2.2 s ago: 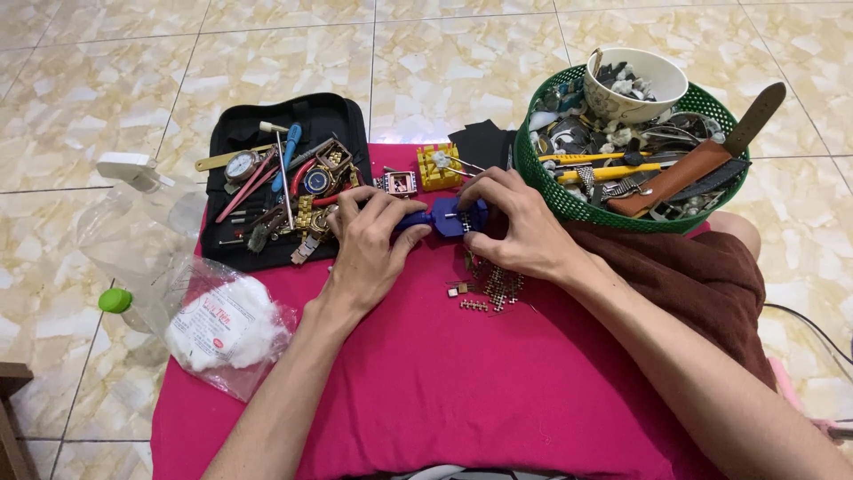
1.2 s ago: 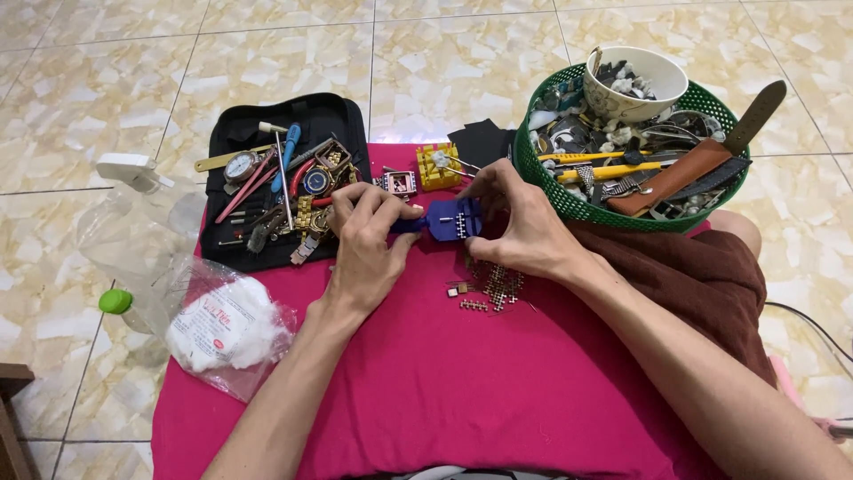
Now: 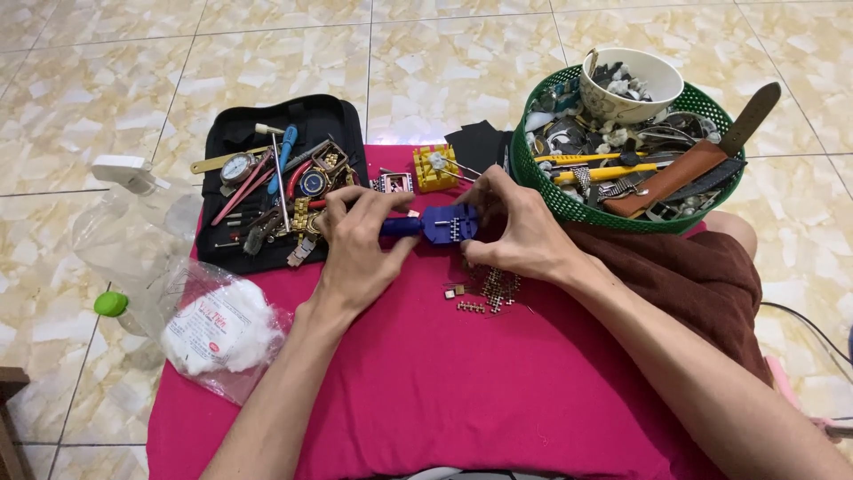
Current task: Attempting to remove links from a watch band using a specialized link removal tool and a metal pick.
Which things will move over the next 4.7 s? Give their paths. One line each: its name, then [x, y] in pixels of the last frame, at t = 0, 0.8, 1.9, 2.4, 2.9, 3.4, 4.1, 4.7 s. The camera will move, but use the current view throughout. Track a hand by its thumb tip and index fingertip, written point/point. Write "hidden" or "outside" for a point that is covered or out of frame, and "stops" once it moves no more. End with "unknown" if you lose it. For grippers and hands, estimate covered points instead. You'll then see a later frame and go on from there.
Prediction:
right hand: [466, 249]/[474, 206] [457, 241]/[455, 216] [465, 249]/[447, 195] [458, 242]/[451, 213] [470, 244]/[452, 193] [468, 248]/[453, 195] stops

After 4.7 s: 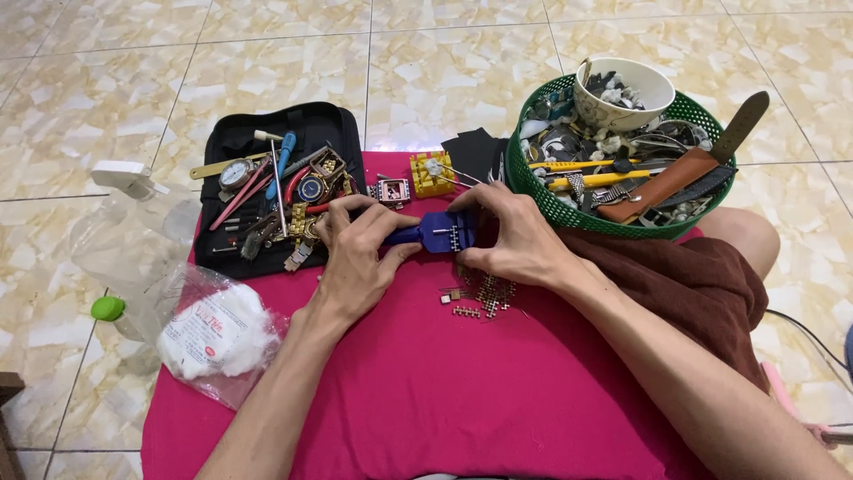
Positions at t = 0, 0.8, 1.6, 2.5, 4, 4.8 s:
right hand: [463, 257]/[450, 206] [449, 247]/[447, 223] [449, 247]/[449, 223] [449, 246]/[449, 222] [448, 248]/[451, 222] [446, 260]/[444, 208]

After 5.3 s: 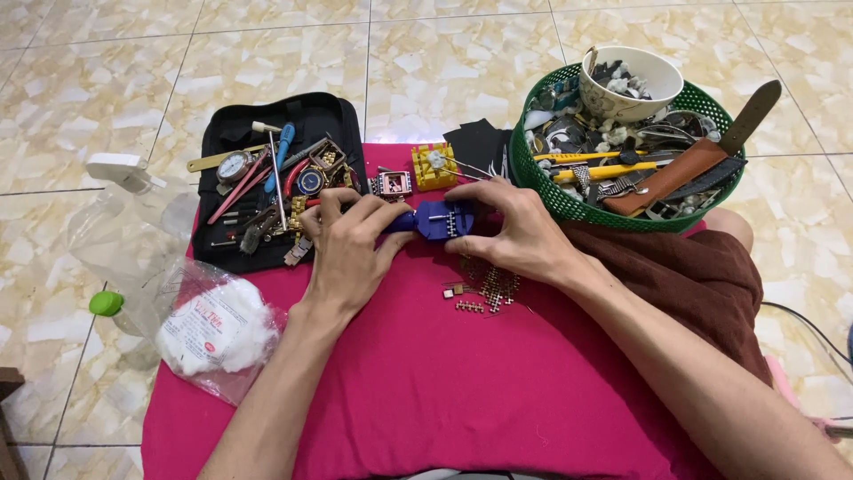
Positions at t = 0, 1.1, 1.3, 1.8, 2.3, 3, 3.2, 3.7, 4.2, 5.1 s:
blue link removal tool: [433, 221] [428, 229] [425, 235] [430, 239] [429, 242] [429, 242] [429, 242] [429, 242] [425, 239] [429, 222]
short metal watch band segment: [450, 224] [446, 231] [441, 238] [447, 243] [448, 243] [448, 243] [448, 243] [448, 243] [440, 242] [445, 221]
left hand: [412, 230]/[406, 209] [446, 262]/[428, 199] [432, 259]/[423, 212] [443, 265]/[431, 215] [395, 217]/[408, 205] [419, 212]/[402, 197] [414, 200]/[396, 190] [384, 195]/[382, 188] [436, 264]/[429, 220] [442, 246]/[433, 200]
right hand: [447, 248]/[447, 192] [443, 254]/[439, 197] [460, 248]/[448, 195] [476, 224]/[472, 215] [478, 222]/[472, 217] [477, 221]/[474, 218] [476, 223]/[473, 218] [477, 223]/[473, 219] [500, 239]/[493, 232] [487, 237]/[478, 226]

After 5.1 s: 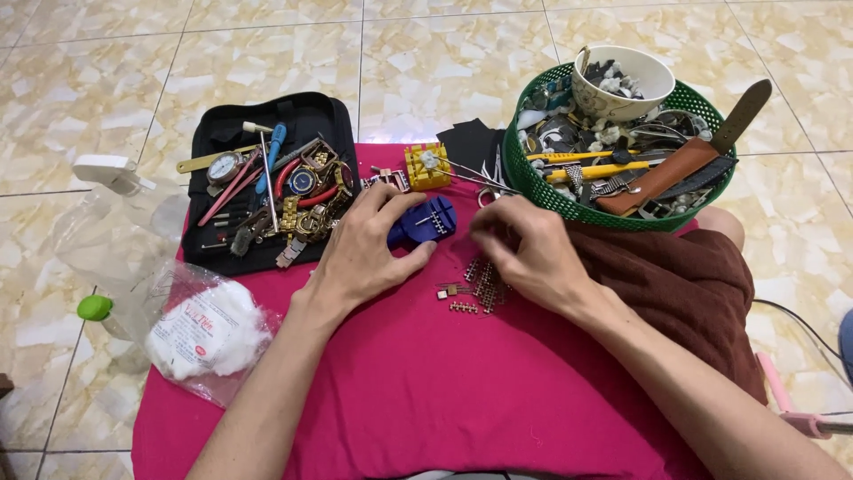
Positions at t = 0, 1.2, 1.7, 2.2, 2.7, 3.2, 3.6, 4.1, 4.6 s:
blue link removal tool: [420, 223] [427, 252] [391, 259] stops
short metal watch band segment: [437, 221] [444, 263] [438, 268] stops
left hand: [434, 247]/[425, 200] [454, 230]/[455, 213] [441, 218]/[446, 217] [504, 175]/[500, 174] [526, 172]/[539, 168] [481, 233]/[480, 233] [481, 232]/[480, 228] [503, 229]/[509, 219] [470, 221]/[480, 217]
right hand: [480, 238]/[470, 227] [475, 222]/[464, 216] [459, 234]/[445, 212] [468, 243]/[469, 238] [475, 250]/[477, 245] [474, 286]/[466, 266] [520, 252]/[509, 236] [532, 233]/[526, 226] [485, 232]/[477, 210]

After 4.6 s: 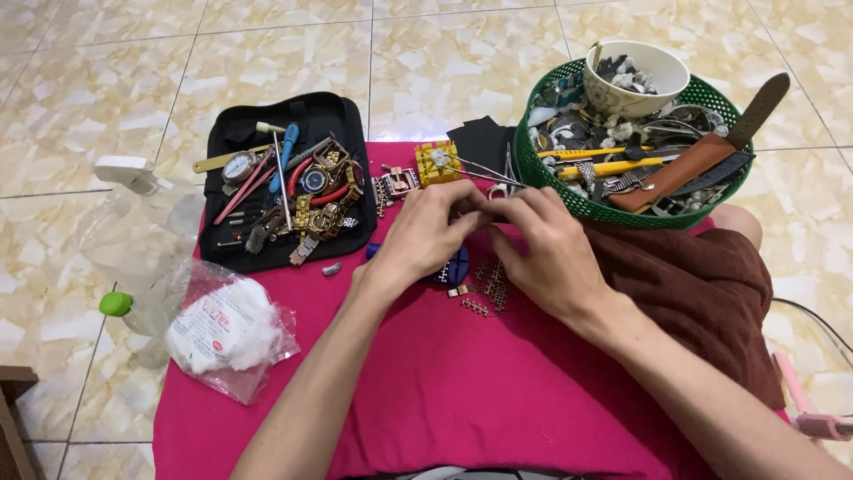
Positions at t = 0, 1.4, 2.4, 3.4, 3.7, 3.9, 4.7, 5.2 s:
blue link removal tool: [437, 267] [445, 227] stops
left hand: [480, 217]/[490, 213] [464, 246]/[454, 207] [463, 243]/[440, 211] stops
right hand: [496, 228]/[487, 206] [475, 237]/[459, 231] [469, 231]/[458, 222] [465, 233]/[458, 225] [464, 232]/[458, 227] [462, 234]/[457, 230] [464, 231]/[455, 224] [468, 239]/[462, 235]

